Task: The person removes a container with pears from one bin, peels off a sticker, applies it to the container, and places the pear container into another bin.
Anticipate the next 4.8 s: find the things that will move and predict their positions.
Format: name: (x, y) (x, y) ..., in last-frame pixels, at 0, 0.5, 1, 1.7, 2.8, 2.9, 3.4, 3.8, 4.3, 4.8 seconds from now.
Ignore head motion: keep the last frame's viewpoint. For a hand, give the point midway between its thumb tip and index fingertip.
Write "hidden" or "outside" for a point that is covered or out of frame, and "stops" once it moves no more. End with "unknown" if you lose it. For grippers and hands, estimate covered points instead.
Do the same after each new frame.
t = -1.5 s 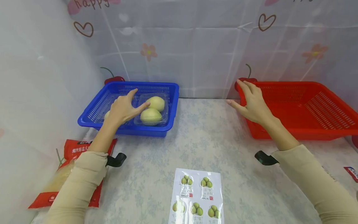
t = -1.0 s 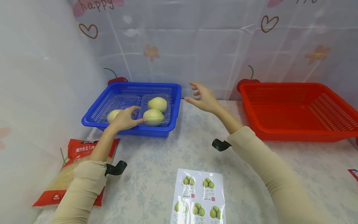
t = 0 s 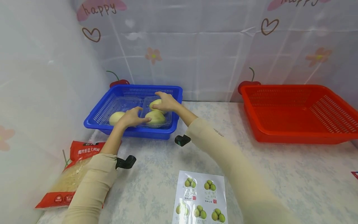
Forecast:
clear plastic box with two pears: (157, 111) (157, 112) (154, 112) (153, 105) (186, 102) (191, 103) (209, 110) (211, 114) (214, 120) (214, 124)
left hand: (147, 114) (150, 114) (146, 116) (144, 110) (161, 96) (165, 96) (188, 104) (194, 108) (200, 114) (200, 118)
right hand: (155, 100) (158, 101) (165, 106) (171, 92) (214, 101) (218, 103) (234, 116) (236, 124) (238, 131) (238, 136)

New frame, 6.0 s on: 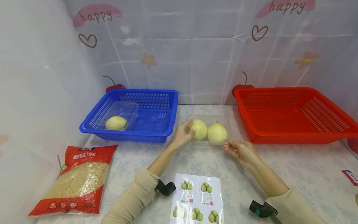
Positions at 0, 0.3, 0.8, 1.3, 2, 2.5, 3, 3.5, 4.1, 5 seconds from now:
white sheet of pear stickers: (197, 203) (197, 203) (197, 203) (197, 203) (197, 203) (197, 203) (197, 203) (196, 196) (196, 179) (196, 180)
pear label sticker: (207, 193) (207, 193) (207, 193) (207, 193) (207, 193) (207, 193) (207, 193) (205, 185) (203, 167) (203, 168)
left hand: (195, 125) (195, 126) (197, 137) (202, 179) (200, 190) (199, 188) (199, 184) (195, 174) (200, 162) (199, 168)
right hand: (229, 142) (229, 142) (226, 156) (212, 183) (212, 192) (210, 190) (212, 186) (212, 176) (211, 160) (203, 166)

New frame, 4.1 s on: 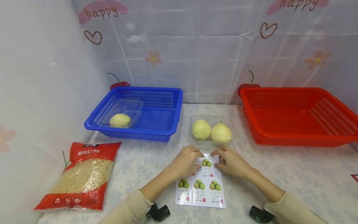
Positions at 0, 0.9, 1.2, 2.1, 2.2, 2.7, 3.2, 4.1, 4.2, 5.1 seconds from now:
white sheet of pear stickers: (200, 179) (200, 180) (200, 180) (199, 180) (199, 180) (202, 183) (204, 183) (204, 191) (204, 191) (207, 182)
pear label sticker: (207, 167) (207, 168) (207, 168) (207, 168) (207, 168) (207, 170) (208, 168) (210, 176) (210, 176) (212, 166)
right hand: (215, 161) (207, 166) (207, 166) (206, 165) (206, 165) (206, 167) (208, 163) (208, 171) (208, 173) (213, 152)

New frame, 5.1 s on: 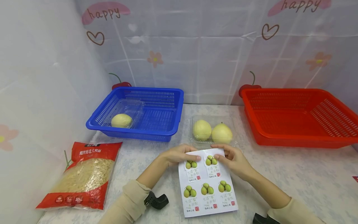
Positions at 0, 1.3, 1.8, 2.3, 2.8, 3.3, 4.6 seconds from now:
white sheet of pear stickers: (208, 182) (208, 184) (210, 184) (210, 186) (210, 189) (207, 185) (202, 177)
right hand: (214, 152) (213, 161) (215, 162) (214, 164) (213, 167) (210, 172) (215, 169)

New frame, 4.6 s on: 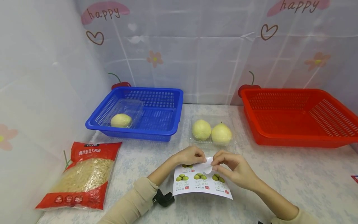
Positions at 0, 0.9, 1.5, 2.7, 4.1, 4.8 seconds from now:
white sheet of pear stickers: (201, 176) (205, 188) stops
pear label sticker: (209, 169) (216, 153) (224, 130) (214, 123) (214, 126) (213, 127)
left hand: (206, 163) (205, 161) (209, 142) (215, 119) (214, 127) (213, 127)
right hand: (215, 169) (224, 152) (233, 126) (217, 122) (217, 127) (215, 128)

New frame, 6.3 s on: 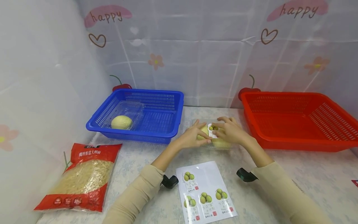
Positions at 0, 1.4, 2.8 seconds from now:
clear plastic box with two pears: (213, 135) (216, 135) (218, 128)
pear label sticker: (213, 131) (217, 130) (218, 122)
left hand: (212, 141) (201, 124) (203, 120)
right hand: (215, 129) (226, 146) (232, 130)

